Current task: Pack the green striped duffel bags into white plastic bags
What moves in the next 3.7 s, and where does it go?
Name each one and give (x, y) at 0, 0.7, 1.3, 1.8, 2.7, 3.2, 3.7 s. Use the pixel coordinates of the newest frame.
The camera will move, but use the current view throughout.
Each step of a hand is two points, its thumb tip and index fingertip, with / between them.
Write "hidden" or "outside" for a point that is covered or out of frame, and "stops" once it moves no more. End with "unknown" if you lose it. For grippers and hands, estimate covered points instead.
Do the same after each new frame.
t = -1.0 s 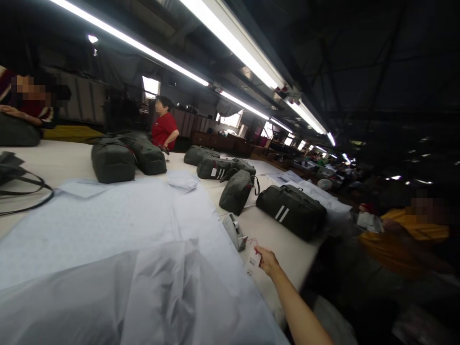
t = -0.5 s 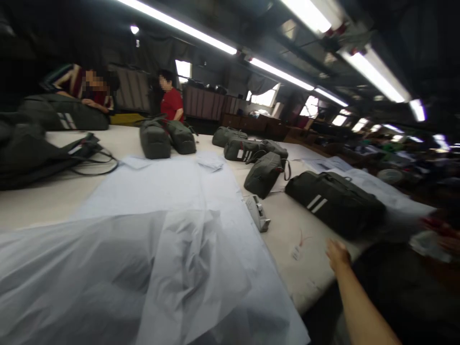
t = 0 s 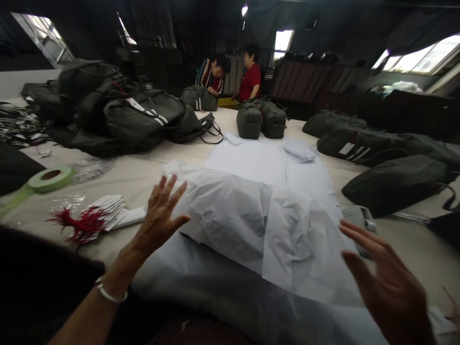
white plastic wrapping bag: (252, 230) (210, 216) (208, 214) (215, 213) (238, 231) (237, 235) (226, 234)
green striped duffel bag: (248, 230) (216, 225) (213, 219) (219, 219) (229, 220) (236, 220) (226, 223)
left hand: (191, 214)/(184, 185) (162, 175)/(163, 173) (148, 178)/(149, 174) (226, 211)/(236, 196) (241, 235)/(254, 218) (261, 248)/(276, 239) (261, 256)/(273, 245)
right hand: (315, 255)/(316, 222) (219, 228)/(218, 204) (214, 230)/(217, 204) (255, 214)/(262, 193) outside outside outside/(293, 339)

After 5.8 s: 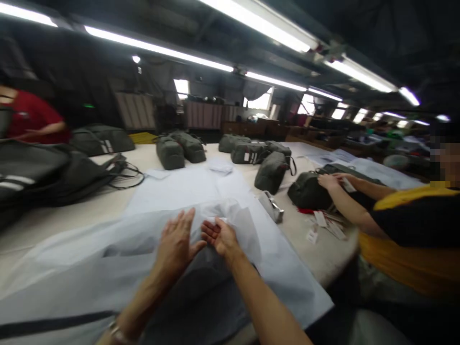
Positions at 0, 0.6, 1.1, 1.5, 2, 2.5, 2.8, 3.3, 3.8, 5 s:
white plastic wrapping bag: (137, 273) (144, 273) (160, 250) (173, 240) (169, 248) (197, 229) (201, 224) (203, 225) (177, 252) (173, 257)
piece of clear tape: hidden hidden hidden hidden hidden hidden (274, 204) (281, 211) (265, 198) (208, 219)
left hand: (198, 236)/(194, 211) (200, 215)/(201, 214) (201, 215)/(202, 216) (201, 215)/(201, 217) (202, 215)/(203, 215) (204, 214)/(198, 218) (203, 213)/(197, 219) (204, 211)/(197, 217) (205, 214)/(203, 216) (201, 217)/(202, 217)
right hand: (213, 218)/(209, 219) (220, 220)/(221, 219) (251, 202)/(243, 206) (239, 199)/(241, 206) (259, 232)/(249, 224) (286, 200)/(287, 204) (274, 201)/(275, 205) (281, 209)/(283, 213) (268, 199)/(270, 197) (207, 216)/(193, 200)

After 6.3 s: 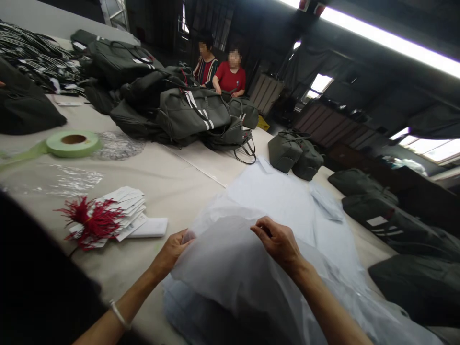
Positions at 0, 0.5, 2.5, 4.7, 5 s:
white plastic wrapping bag: (252, 278) (264, 268) hidden (302, 291) (296, 290)
piece of clear tape: hidden hidden outside hidden (380, 292)
left hand: (201, 244)/(198, 244) (227, 229)/(224, 203) unknown
right hand: (253, 228)/(257, 233) (251, 224)/(253, 227) outside unknown

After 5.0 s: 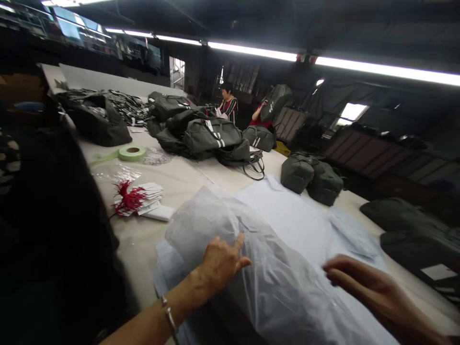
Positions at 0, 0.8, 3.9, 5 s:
white plastic wrapping bag: (259, 273) (230, 254) hidden hidden
piece of clear tape: (324, 271) (240, 223) hidden hidden
right hand: (303, 267)/(305, 267) (235, 231)/(238, 209) unknown

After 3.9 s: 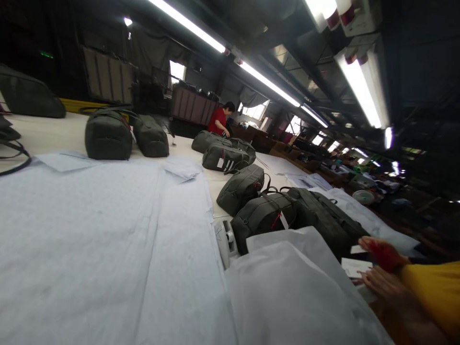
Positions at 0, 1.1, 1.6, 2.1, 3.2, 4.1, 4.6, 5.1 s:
white plastic wrapping bag: (295, 297) hidden hidden (261, 291) hidden hidden hidden hidden
flat white plastic sheet: (93, 249) (93, 249) outside outside outside (66, 239) (54, 236) outside

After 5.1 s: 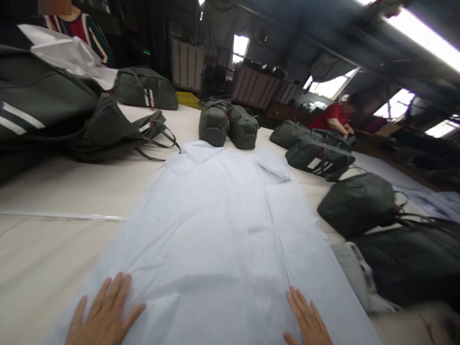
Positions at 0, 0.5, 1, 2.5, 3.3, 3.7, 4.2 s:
flat white plastic sheet: (212, 249) (229, 286) (224, 318) (215, 262) (215, 229) (219, 219) (219, 218)
left hand: (140, 301)/(135, 272) (208, 312)/(215, 290) (210, 311)/(208, 311) (216, 334)/(213, 320) (213, 200)/(212, 194) (247, 217)/(246, 207) (242, 205)/(240, 192)
right hand: (292, 327)/(295, 296) (314, 316)/(308, 306) outside (252, 272)/(258, 253) (239, 244)/(237, 231) (241, 225)/(238, 213) (243, 233)/(243, 219)

